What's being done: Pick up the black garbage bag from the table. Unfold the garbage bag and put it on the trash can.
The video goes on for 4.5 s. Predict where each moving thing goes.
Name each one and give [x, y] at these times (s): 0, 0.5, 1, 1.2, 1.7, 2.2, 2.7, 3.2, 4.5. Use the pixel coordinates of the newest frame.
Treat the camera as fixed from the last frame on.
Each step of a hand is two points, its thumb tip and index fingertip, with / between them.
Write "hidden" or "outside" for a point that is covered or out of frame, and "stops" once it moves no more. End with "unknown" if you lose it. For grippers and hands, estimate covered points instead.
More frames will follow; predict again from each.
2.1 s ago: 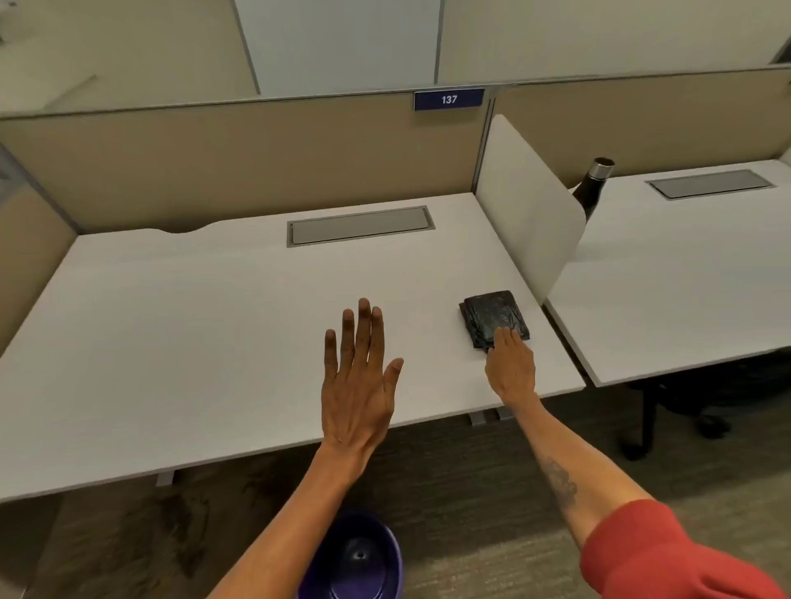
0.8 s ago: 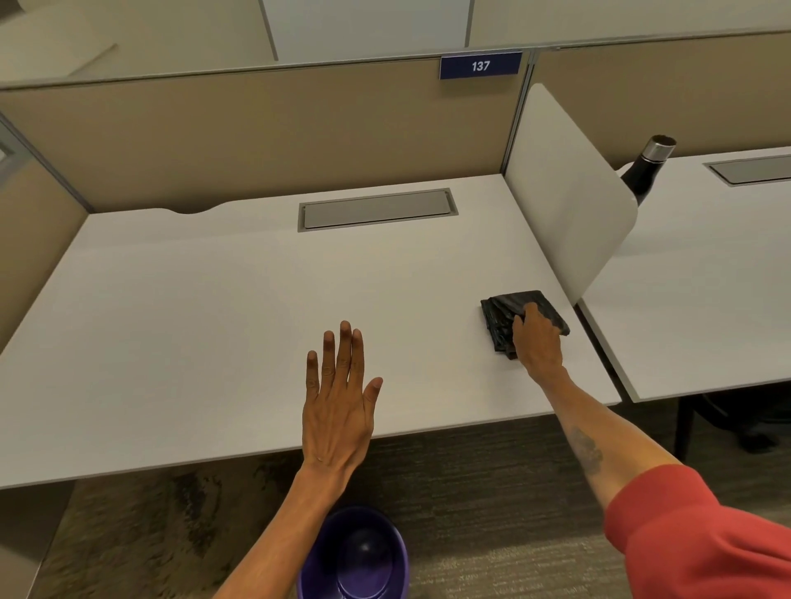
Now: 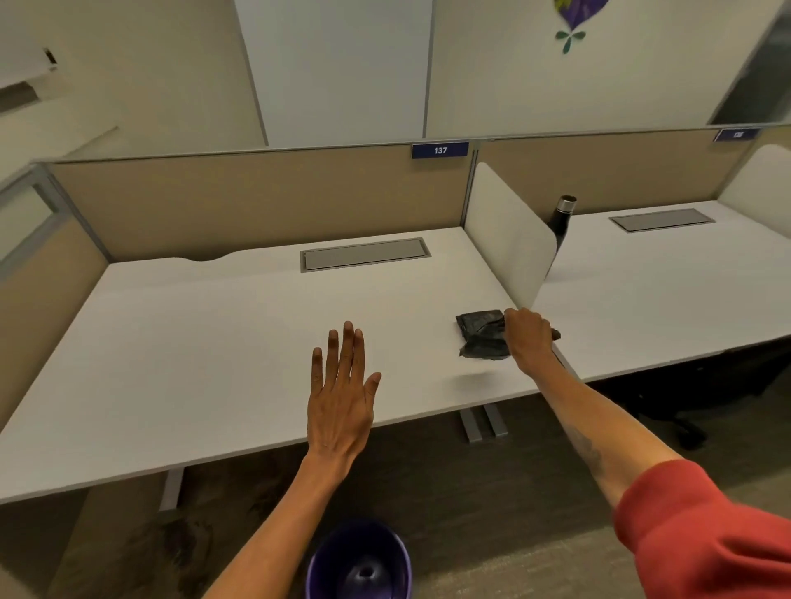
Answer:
black garbage bag: [494, 341] [414, 468] [383, 527] [371, 536] [350, 574] outside [358, 564] [353, 590] [353, 588]
left hand: [373, 374]/[350, 336] [345, 538]/[306, 450] [313, 580]/[308, 574] [310, 551]/[302, 576] [359, 530]/[359, 541] [307, 507]/[317, 514] [332, 555]/[335, 515] [339, 546]/[343, 526] [248, 564]/[279, 555]
right hand: [514, 325]/[515, 324] [449, 433]/[448, 427] [441, 457]/[444, 440] [427, 479]/[439, 431] [384, 538]/[369, 538] [355, 535]/[366, 518] [406, 481]/[391, 488] [378, 490]/[395, 473] [449, 562]/[428, 553]

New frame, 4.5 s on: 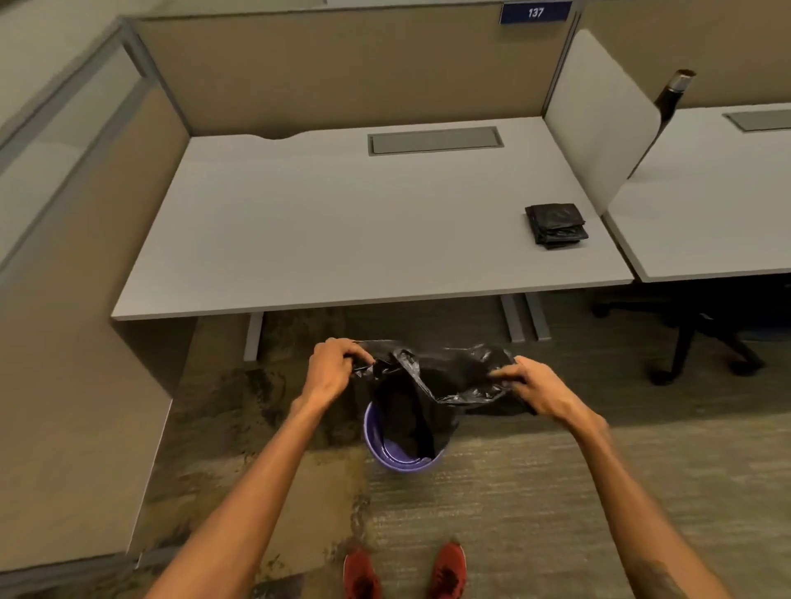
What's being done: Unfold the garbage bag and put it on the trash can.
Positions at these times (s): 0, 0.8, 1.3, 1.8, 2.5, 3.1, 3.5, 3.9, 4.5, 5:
black garbage bag: [426, 389] [423, 384] [417, 411] [427, 389] [414, 412] [407, 427] [405, 428] [405, 419] [404, 439] [407, 439]
left hand: [346, 361]/[369, 359] [326, 405]/[336, 375] [337, 427]/[346, 398] [374, 407]/[353, 375] [364, 440]/[362, 401] [361, 453]/[356, 420] [363, 436]/[356, 409] [362, 433]/[361, 423] [368, 470]/[353, 440] [366, 467]/[359, 433]
right hand: [506, 385]/[488, 378] [520, 406]/[508, 396] [483, 432]/[486, 416] [469, 401]/[472, 397] [460, 424]/[460, 410] [443, 440]/[443, 422] [441, 439]/[441, 423] [443, 432]/[443, 424] [451, 463]/[454, 450] [452, 454]/[453, 442]

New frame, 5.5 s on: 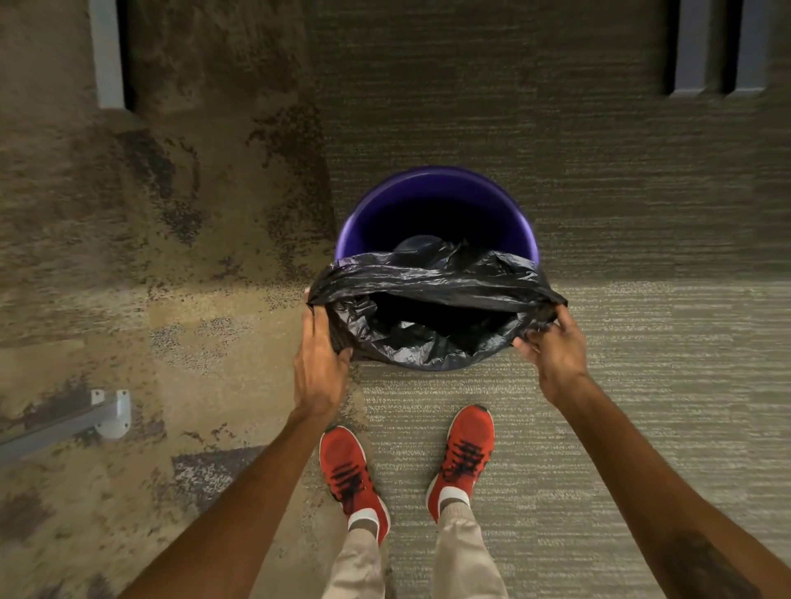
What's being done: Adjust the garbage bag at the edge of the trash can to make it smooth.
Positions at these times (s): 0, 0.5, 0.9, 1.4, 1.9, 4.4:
black garbage bag: [435, 306] [436, 300] [438, 296] [441, 289] [440, 281] [434, 275]
left hand: [346, 350]/[323, 301] [325, 295]/[322, 257] [339, 259]/[328, 244] [357, 251]/[342, 213] [383, 215]/[371, 182] [380, 166]/[380, 170]
right hand: [539, 328]/[541, 298] [538, 283]/[551, 270] [532, 264]/[543, 246] [515, 238]/[530, 211] [490, 211]/[482, 193] [508, 172]/[495, 182]

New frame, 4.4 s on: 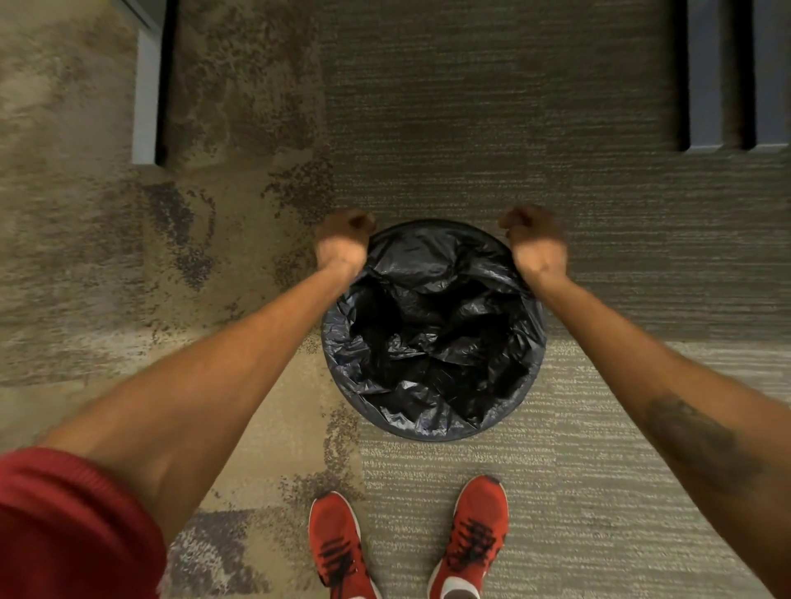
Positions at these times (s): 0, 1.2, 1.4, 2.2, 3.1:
black garbage bag: [434, 330] [436, 331] [438, 331] [345, 311] [121, 307]
purple trash can: [434, 330] [434, 330] [434, 330] [352, 310] [135, 304]
left hand: [378, 216]/[379, 220] [423, 245]/[439, 227] [395, 263]/[398, 240] [267, 386]/[258, 373] [81, 384]/[85, 369]
right hand: [511, 223]/[498, 234] [465, 322]/[460, 289] [464, 325]/[456, 291] [401, 372]/[409, 341] [181, 348]/[195, 320]

